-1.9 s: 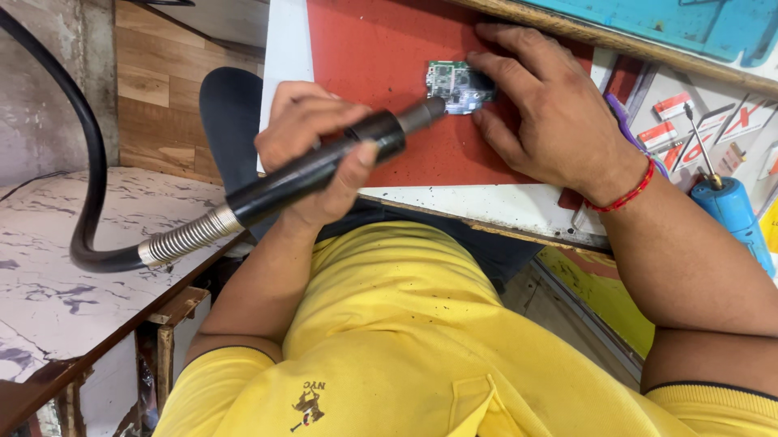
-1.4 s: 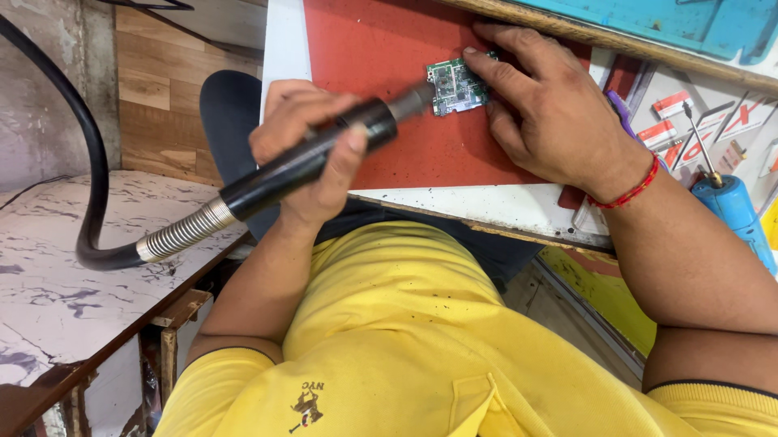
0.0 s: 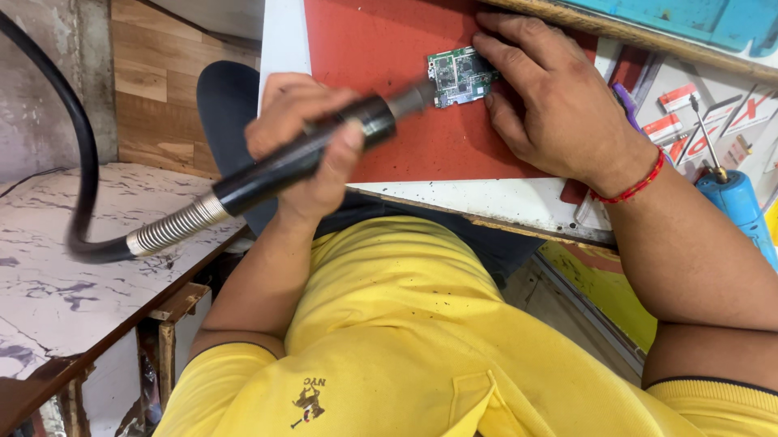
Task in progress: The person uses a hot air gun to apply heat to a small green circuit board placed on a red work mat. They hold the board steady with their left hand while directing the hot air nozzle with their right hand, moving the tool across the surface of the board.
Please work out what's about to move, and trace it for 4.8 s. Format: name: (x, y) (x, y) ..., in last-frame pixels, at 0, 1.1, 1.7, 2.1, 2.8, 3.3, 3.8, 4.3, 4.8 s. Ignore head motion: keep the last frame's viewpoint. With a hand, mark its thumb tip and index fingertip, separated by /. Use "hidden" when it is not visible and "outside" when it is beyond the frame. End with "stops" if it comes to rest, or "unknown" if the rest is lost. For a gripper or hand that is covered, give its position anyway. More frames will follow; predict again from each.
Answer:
black hot air gun: (298, 163) (308, 166) (303, 160) (298, 145) (304, 146) (313, 156) (313, 157) (316, 159) (308, 154)
small green circuit board: (462, 75) (460, 73) (456, 71) (458, 82) (449, 88) (445, 88) stops
left hand: (359, 129)/(347, 104) (368, 135)/(358, 104) (373, 143)/(362, 107) (371, 127)/(358, 93) (377, 130)/(366, 97) (383, 139)/(367, 100) (383, 141)/(371, 101) (385, 138)/(371, 98) (375, 128)/(363, 94)
right hand: (495, 95)/(481, 43) (492, 98)/(481, 44) (487, 98)/(483, 39) (489, 108)/(480, 47) (488, 100)/(477, 55) (485, 98)/(476, 56) stops

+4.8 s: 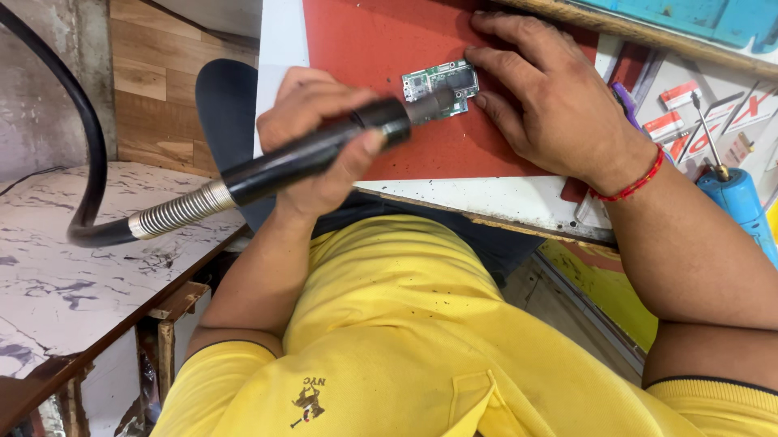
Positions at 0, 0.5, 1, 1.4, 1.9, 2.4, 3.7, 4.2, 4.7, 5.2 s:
black hot air gun: (308, 155) (300, 144) (298, 142) (305, 153) (305, 145) (306, 146) (309, 159) (315, 162) (310, 155) (302, 153)
small green circuit board: (440, 90) (445, 84) (442, 80) (441, 83) (442, 90) (443, 83) (445, 74) (444, 75) stops

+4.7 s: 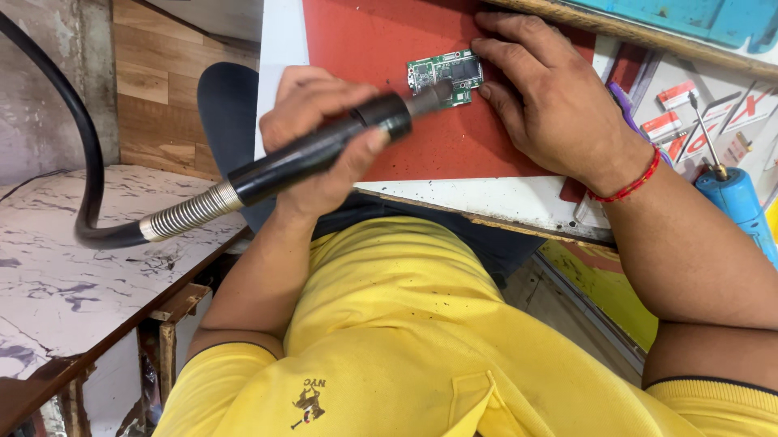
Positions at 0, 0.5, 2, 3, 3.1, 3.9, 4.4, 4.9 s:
black hot air gun: (312, 155) (304, 153) (300, 141) (308, 150) (297, 144) (295, 137) (295, 137) (300, 145)
left hand: (381, 130)/(363, 93) (377, 125)/(356, 84) (379, 133)/(363, 93) (378, 133)/(364, 95) (359, 117)/(347, 84) (366, 118)/(353, 88) (370, 123)/(356, 90) (378, 129)/(363, 91)

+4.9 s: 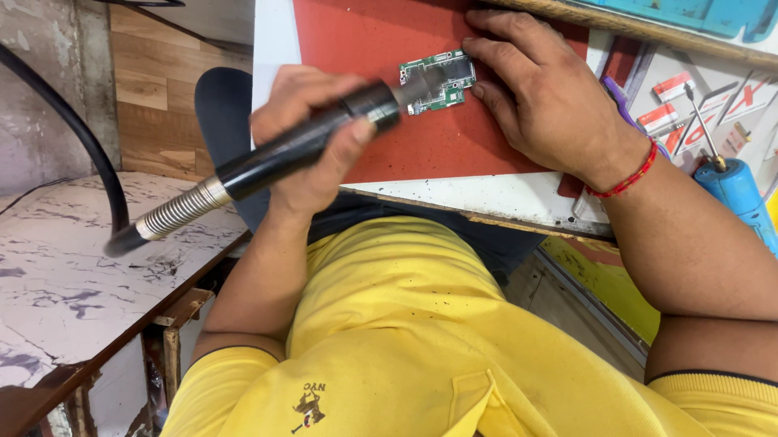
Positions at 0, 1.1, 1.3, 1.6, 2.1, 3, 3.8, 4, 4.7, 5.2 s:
black hot air gun: (299, 147) (301, 142) (306, 146) (301, 140) (301, 144) (302, 148) (323, 215) (319, 178) (302, 145) (316, 157)
small green circuit board: (438, 81) (442, 83) (442, 85) (440, 82) (439, 84) (440, 88) (431, 156) (446, 135) (447, 93) (445, 87)
left hand: (377, 131)/(361, 93) (376, 121)/(358, 86) (378, 122)/(361, 87) (377, 126)/(362, 96) (378, 124)/(364, 93) (374, 128)/(360, 97) (377, 195)/(365, 163) (388, 166)/(371, 136) (379, 130)/(363, 97) (384, 132)/(371, 102)
right hand: (476, 91)/(473, 49) (478, 91)/(476, 50) (478, 93)/(475, 50) (477, 92)/(474, 50) (477, 93)/(474, 50) (476, 95)/(469, 49) (463, 165)/(456, 130) (479, 144)/(472, 105) (482, 101)/(475, 57) (483, 95)/(476, 52)

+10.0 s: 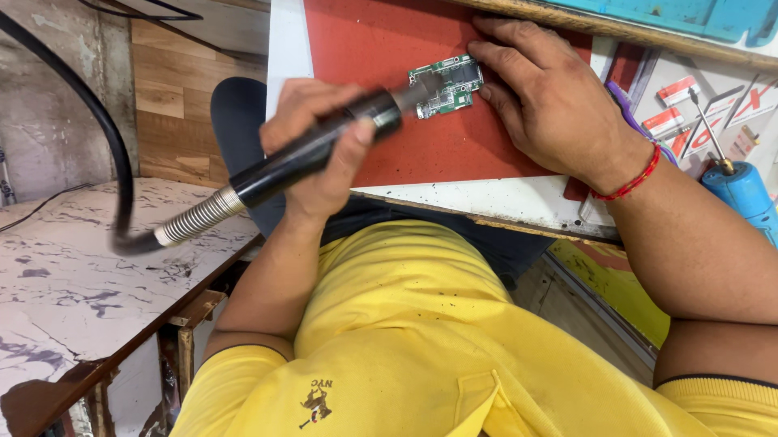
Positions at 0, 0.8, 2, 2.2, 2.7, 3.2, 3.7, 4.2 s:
black hot air gun: (309, 153) (301, 150) (307, 150) (312, 144) (312, 146) (319, 158) (325, 163) (326, 164)

